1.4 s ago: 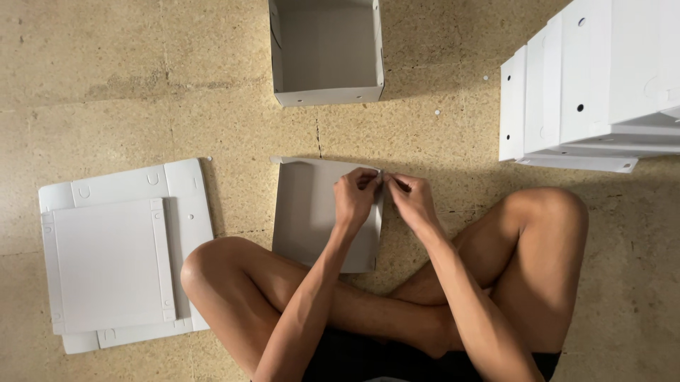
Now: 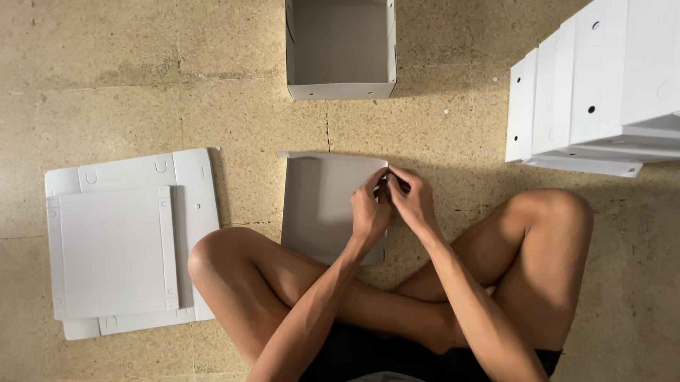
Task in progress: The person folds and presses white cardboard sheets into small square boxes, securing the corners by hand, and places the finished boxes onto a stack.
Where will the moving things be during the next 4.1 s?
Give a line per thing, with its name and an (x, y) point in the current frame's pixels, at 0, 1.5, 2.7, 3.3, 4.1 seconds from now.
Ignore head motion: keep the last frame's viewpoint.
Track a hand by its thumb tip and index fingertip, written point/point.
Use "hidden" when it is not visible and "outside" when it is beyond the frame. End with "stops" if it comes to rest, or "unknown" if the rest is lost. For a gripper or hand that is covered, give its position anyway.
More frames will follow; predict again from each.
left hand: (383, 186)/(389, 168) (377, 168)/(377, 175) (373, 177)/(366, 185) (372, 176)/(364, 184) (364, 176)/(362, 151)
right hand: (390, 179)/(387, 165) (381, 167)/(381, 163) (386, 168)/(387, 171) stops

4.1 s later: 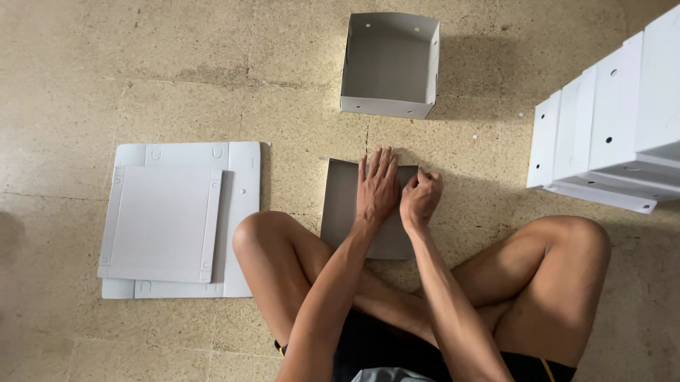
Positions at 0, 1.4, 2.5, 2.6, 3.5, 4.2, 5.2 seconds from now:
shallow cardboard box lid: (370, 209) (385, 200) (362, 181) (363, 182) (361, 183) (358, 175) (384, 172)
left hand: (396, 180)/(397, 157) (357, 172)/(337, 156) (421, 175)/(420, 173) (420, 174)/(418, 173) (421, 171)/(420, 170) (410, 171)/(421, 157) (414, 214)/(412, 213)
right hand: (417, 178)/(418, 171) (440, 175)/(451, 164) (429, 176)/(428, 167) (432, 178)/(430, 170) (427, 178)/(426, 179) (411, 184)/(415, 186) (431, 209)/(428, 213)

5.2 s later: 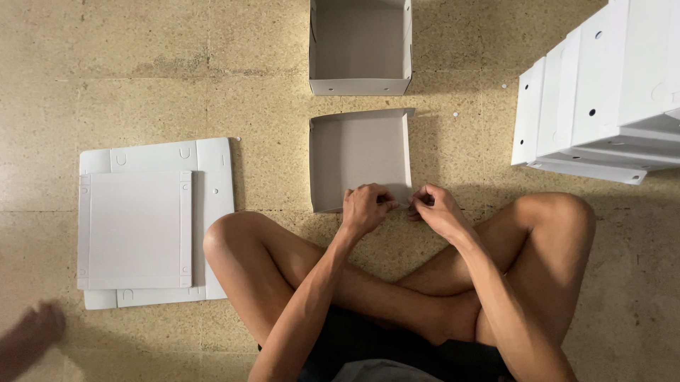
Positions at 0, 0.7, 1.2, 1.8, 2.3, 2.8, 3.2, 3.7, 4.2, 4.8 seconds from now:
shallow cardboard box lid: (360, 161) (359, 162) (356, 157) (340, 141) (340, 135) (335, 134) (335, 134) (330, 142) (331, 151) (328, 153)
left hand: (394, 203)/(392, 203) (410, 210)/(403, 204) (404, 202)/(403, 200) (385, 187)/(387, 182) (386, 184)/(388, 179) (386, 182)/(386, 178) (383, 179)/(383, 176) (377, 182)/(380, 180) (382, 182)/(387, 177) (383, 181)/(384, 175)
right hand: (410, 198)/(408, 202) (408, 190)/(406, 201) (406, 196)/(407, 204) (393, 177)/(391, 184) (393, 175)/(387, 180) (387, 177)/(387, 179) (388, 176)/(386, 179) (383, 187)/(381, 181) (388, 186)/(387, 186) (395, 176)/(396, 177)

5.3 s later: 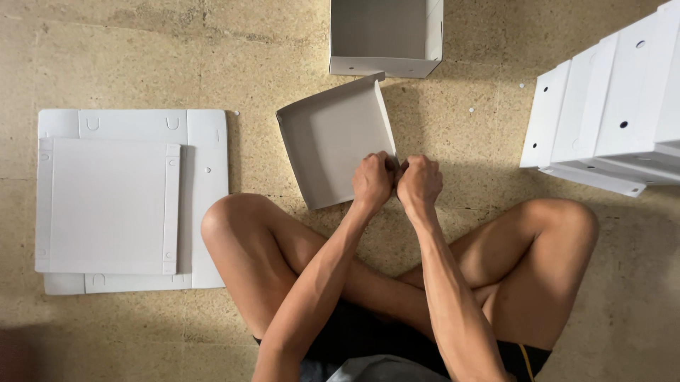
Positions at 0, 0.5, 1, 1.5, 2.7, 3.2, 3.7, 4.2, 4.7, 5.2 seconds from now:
shallow cardboard box lid: (339, 142) (355, 152) (396, 154) (399, 152) (399, 159) (400, 154) (384, 151) (377, 150) (376, 154) (383, 166)
left hand: (391, 173)/(391, 172) (323, 173)/(280, 146) (357, 209)/(337, 173) (361, 208)/(342, 174) (364, 214)/(335, 173) (367, 147)/(367, 127) (436, 130)/(432, 123) (435, 158)/(437, 147) (433, 158)/(437, 139) (441, 170)/(443, 139)
right hand: (404, 169)/(402, 174) (412, 184)/(415, 183) (433, 201)/(433, 204) (431, 201)/(430, 205) (429, 199)/(436, 205) (469, 106)/(463, 95) (450, 115)/(448, 115) (450, 125)/(443, 127) (445, 123)/(438, 120) (437, 117)/(436, 119)

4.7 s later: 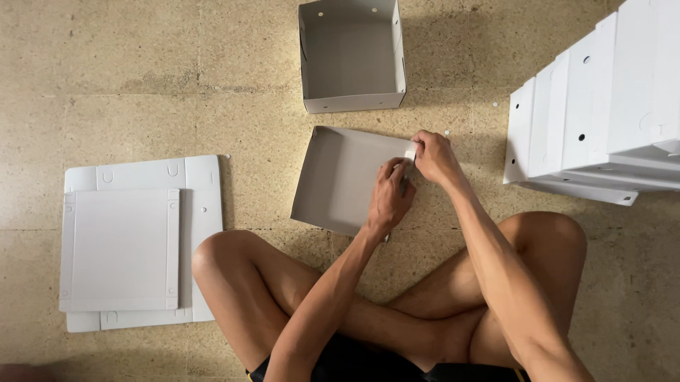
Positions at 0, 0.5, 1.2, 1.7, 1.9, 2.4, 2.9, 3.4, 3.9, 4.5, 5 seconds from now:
shallow cardboard box lid: (352, 183) (361, 192) (363, 193) (362, 193) (363, 193) (361, 195) (361, 194) (354, 206) (356, 205) stops
left hand: (407, 182)/(409, 163) (416, 193)/(416, 163) (417, 188)/(413, 161) (419, 191)/(416, 166) (418, 189)/(418, 170) (417, 185)/(412, 171) (404, 178)/(396, 158) (412, 172)/(407, 167) (407, 173)/(406, 170) stops
right hand: (418, 147)/(412, 144) (413, 142)/(412, 143) (408, 134)/(407, 128) (399, 144)/(395, 136) (396, 149)/(393, 143) (398, 139)/(396, 139) (405, 158)/(402, 143) (416, 183)/(405, 160) (411, 173)/(410, 171) (412, 171)/(411, 169) (412, 168)/(411, 169)

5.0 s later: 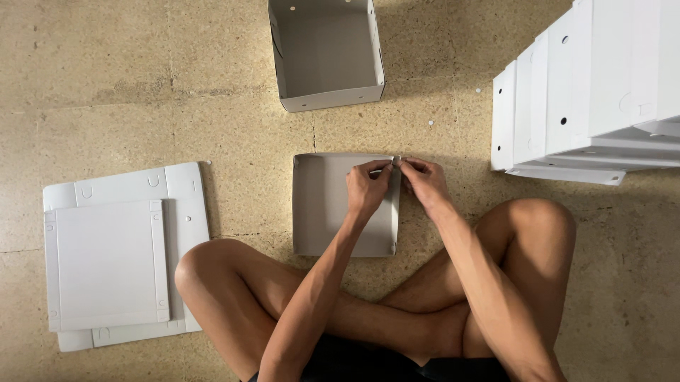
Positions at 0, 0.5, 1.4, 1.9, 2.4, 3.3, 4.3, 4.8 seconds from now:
left hand: (390, 169)/(391, 163) (390, 166)/(388, 162) (387, 169)/(391, 163) (389, 169)/(389, 165) (384, 166)/(386, 163) (384, 169)/(385, 169) (378, 159)/(381, 159) (384, 167)/(382, 163)
right hand: (396, 163)/(396, 164) (394, 162)/(394, 161) (391, 158)/(391, 160) (388, 159)/(386, 162) (391, 162)/(387, 161) (382, 158)/(385, 158) stops

